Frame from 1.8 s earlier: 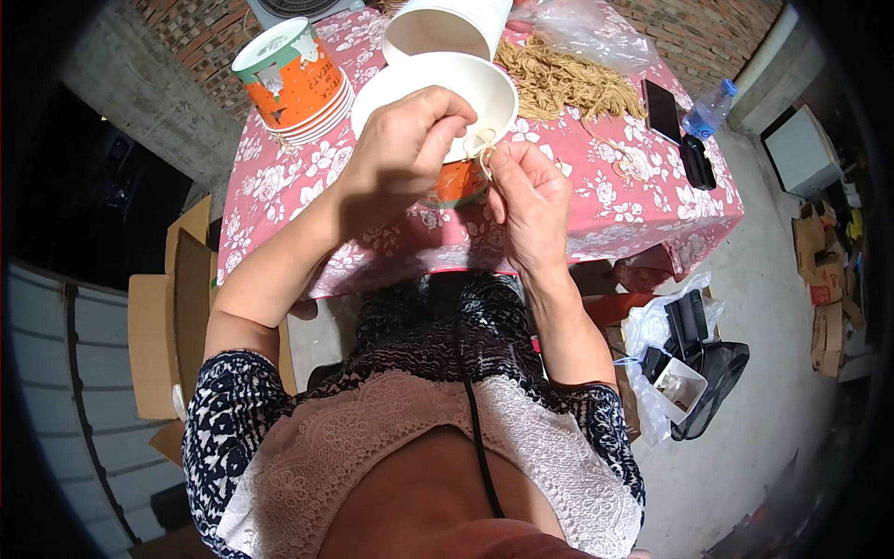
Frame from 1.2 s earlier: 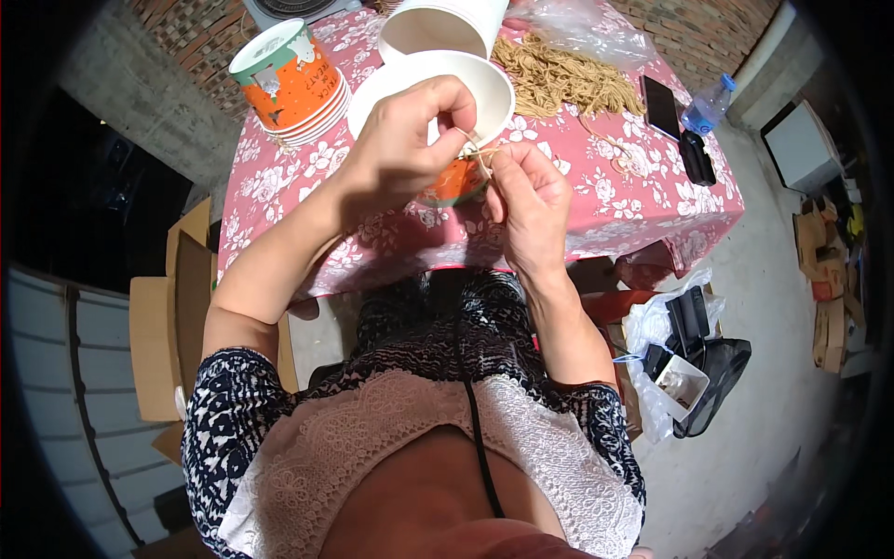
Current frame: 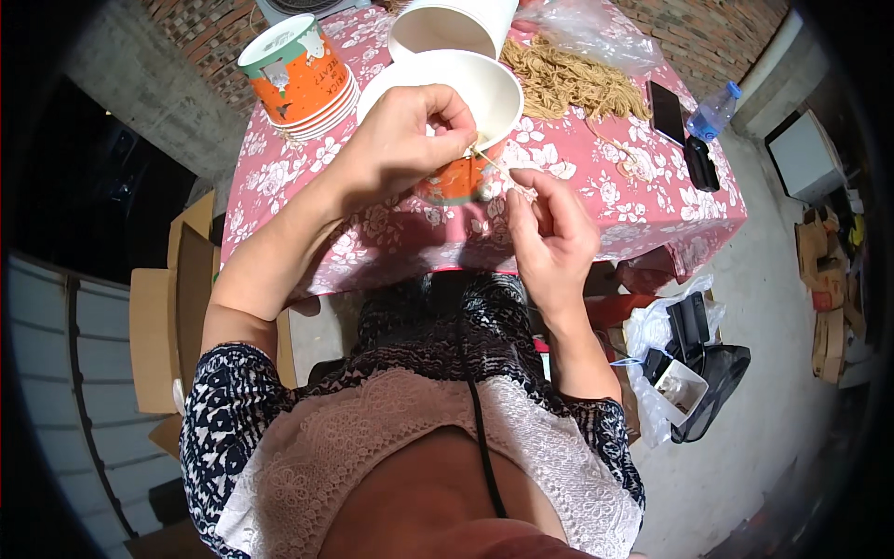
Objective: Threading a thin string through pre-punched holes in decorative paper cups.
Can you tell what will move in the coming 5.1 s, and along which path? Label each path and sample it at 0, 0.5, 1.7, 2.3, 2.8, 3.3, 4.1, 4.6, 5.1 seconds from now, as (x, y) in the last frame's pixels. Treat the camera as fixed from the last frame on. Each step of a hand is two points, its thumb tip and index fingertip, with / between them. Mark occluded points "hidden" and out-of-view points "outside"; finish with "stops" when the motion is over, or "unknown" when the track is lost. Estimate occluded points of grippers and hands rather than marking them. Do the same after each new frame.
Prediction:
orange paper cup: (447, 117) (451, 121) (443, 90) (440, 100) (440, 100) (446, 99) (423, 133) stops
thin tan string: (482, 154) (449, 68) (449, 68) (449, 68) (449, 68) (449, 68) (460, 114) stops
left hand: (465, 138)/(462, 142) (416, 104)/(433, 105) (481, 99)/(507, 81) (463, 194)/(462, 182) (414, 203)/(411, 203) (408, 117)/(410, 102) (415, 123)/(421, 120) (443, 138)/(451, 133) (450, 141)/(454, 145)
right hand: (515, 195)/(517, 182) (524, 237)/(525, 236) (589, 107)/(562, 97) (529, 137)/(502, 136) (434, 218)/(434, 193) (562, 158)/(563, 145) (480, 162)/(482, 158) (473, 157)/(474, 156) (470, 155)/(471, 153)

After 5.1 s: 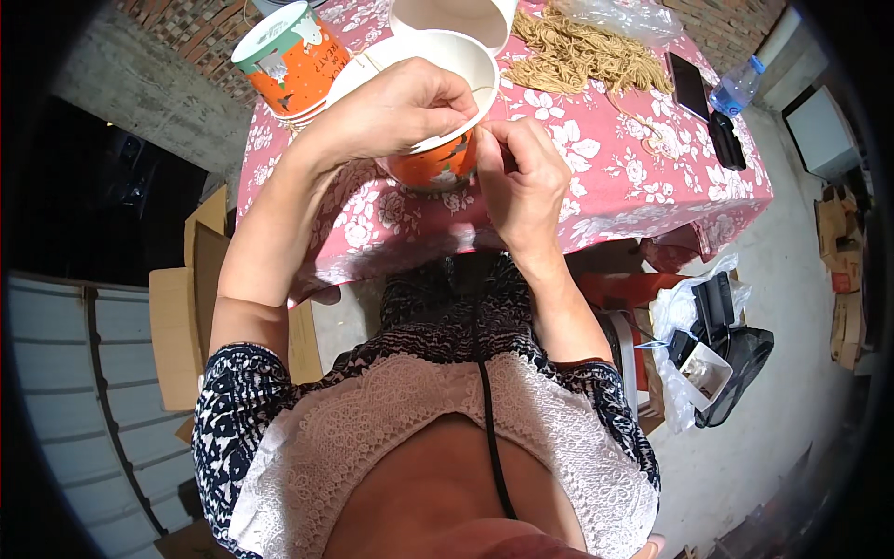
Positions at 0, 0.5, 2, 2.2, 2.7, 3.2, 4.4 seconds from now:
thin tan string: (478, 92) (465, 118) (506, 174) (488, 184) (454, 187) (448, 176) (426, 211)
left hand: (463, 122)/(467, 125) (432, 95)/(428, 108) (520, 186)/(512, 157) (474, 190)/(480, 189) (435, 206)/(441, 204) (490, 187)/(505, 169) (437, 215)/(438, 218)
right hand: (486, 137)/(487, 134) (506, 142)/(511, 120) (526, 163)/(527, 162) (522, 159)/(524, 158) (513, 149)/(518, 150) (489, 166)/(495, 162) (486, 196)/(471, 181)

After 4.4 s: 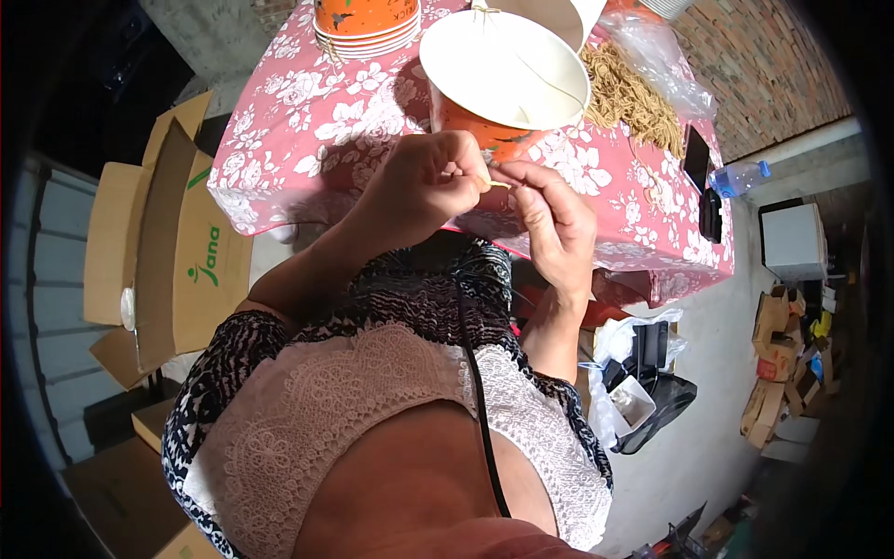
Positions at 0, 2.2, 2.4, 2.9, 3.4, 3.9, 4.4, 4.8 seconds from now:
thin tan string: (499, 183) (533, 104) (553, 94) (572, 93) (581, 105) (560, 116) (556, 107) (554, 114)
left hand: (474, 189)/(475, 192) (523, 101)/(505, 107) (548, 78)/(539, 95) (553, 113)/(551, 112) (562, 109)/(547, 110) (562, 106)/(547, 102) (547, 116)/(544, 107) (546, 100)/(545, 97)
right hand: (521, 188)/(511, 169) (562, 155)/(588, 131) (571, 159)/(587, 130) (588, 124)/(596, 86) (598, 116)/(600, 90) (562, 128)/(571, 127) (565, 116)/(565, 109) (554, 118)/(554, 107)

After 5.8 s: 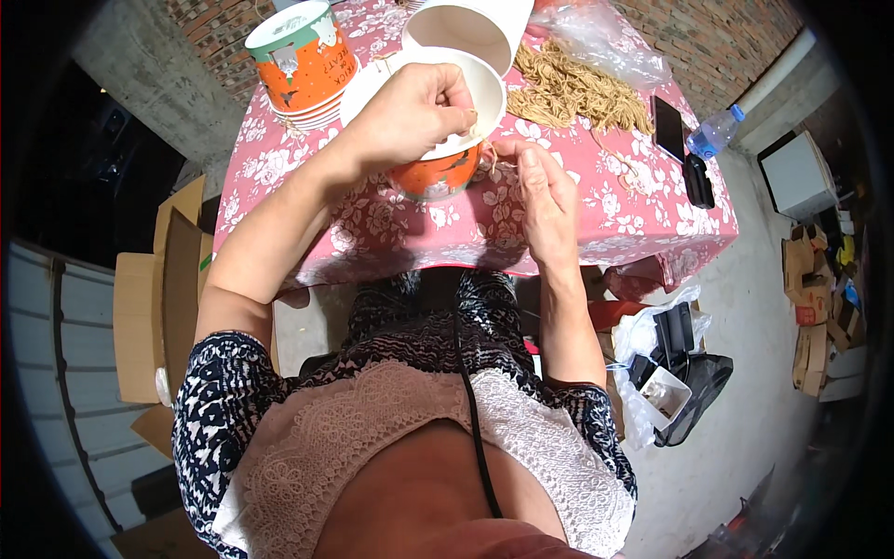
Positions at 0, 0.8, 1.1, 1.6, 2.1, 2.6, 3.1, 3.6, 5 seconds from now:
orange paper cup: (433, 123) (428, 129) (421, 131) (421, 130) (418, 128) (426, 127) (420, 127) (420, 128) (292, 130)
thin tan string: (486, 145) (480, 140) (489, 131) (486, 136) (479, 144) (480, 152) (474, 159) (471, 156) (233, 186)
left hand: (471, 119)/(460, 122) (487, 104)/(482, 106) (482, 105)/(477, 108) (479, 135)/(484, 138) (479, 127)/(484, 125) (458, 145)/(465, 141) (459, 146)/(459, 143) (453, 146)/(466, 138) (222, 95)/(206, 109)
right hand: (511, 156)/(498, 156) (498, 144)/(488, 148) (504, 158)/(502, 161) (498, 138)/(499, 134) (491, 143)/(488, 143) (491, 143)/(495, 141) (487, 146)/(493, 145) (484, 158)/(484, 162) (580, 168)/(563, 168)

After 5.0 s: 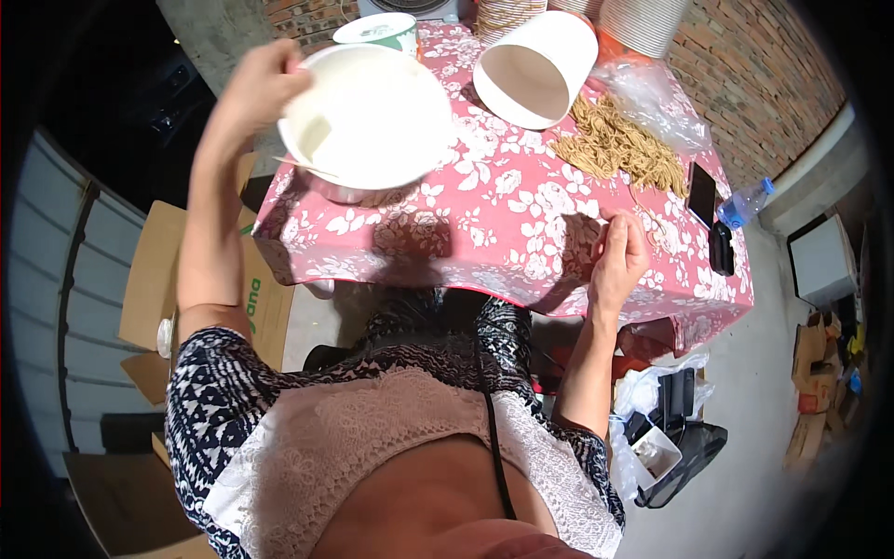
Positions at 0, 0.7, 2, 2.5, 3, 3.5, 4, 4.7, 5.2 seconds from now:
orange paper cup: (366, 123) (351, 13) (386, 55) stops
left hand: (303, 74)/(286, 82) (405, 20)/(404, 18) (382, 154)/(375, 156) (394, 167)/(391, 166) (400, 168)/(398, 168) (404, 173)/(401, 172) (404, 175)/(401, 177) (408, 172)/(407, 174) (479, 68)/(470, 61)
right hand: (617, 218)/(602, 216) (634, 238)/(619, 240) (687, 185)/(718, 196) (681, 185)/(711, 191) (681, 184)/(710, 194) (677, 181)/(709, 191) (680, 183)/(711, 189) (685, 177)/(719, 185) (565, 104)/(581, 98)

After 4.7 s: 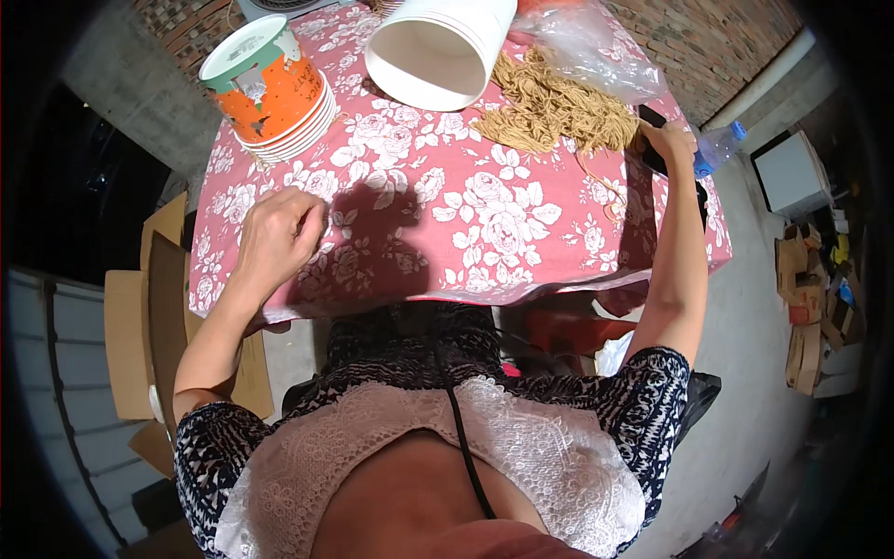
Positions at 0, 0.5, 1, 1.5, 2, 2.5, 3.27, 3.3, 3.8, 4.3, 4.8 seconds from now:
orange paper cup: hidden (430, 56) (446, 60) (433, 74) (399, 99) (390, 151) (388, 167) (388, 167) (388, 167) (388, 167) (390, 150)
thin tan string: (601, 184) (601, 184) (601, 184) (601, 184) (604, 187) (608, 189) (568, 188) (558, 183) (521, 202) (528, 230) (539, 218)
stack of nested white-rimmed paper cups: (437, 49) (440, 39) (457, 39) (458, 21) (442, 57) stops
left hand: (315, 207)/(315, 208) (377, 55)/(366, 49) (387, 73)/(382, 72) (387, 77)/(383, 80) (319, 89)/(310, 92) (293, 132)/(287, 128) (430, 295)/(436, 301) (440, 297)/(447, 308) (470, 285)/(470, 304) (406, 324)/(401, 335) (439, 223)/(430, 199)
right hand: (638, 124)/(678, 127) (481, 76)/(499, 64) (495, 75)/(512, 78) (490, 89)/(499, 90) (532, 154)/(528, 152) (637, 217)/(637, 211) (565, 244)/(572, 247) (551, 252)/(558, 256) (467, 314)/(476, 312) (422, 327)/(423, 317) (469, 295)/(469, 283)

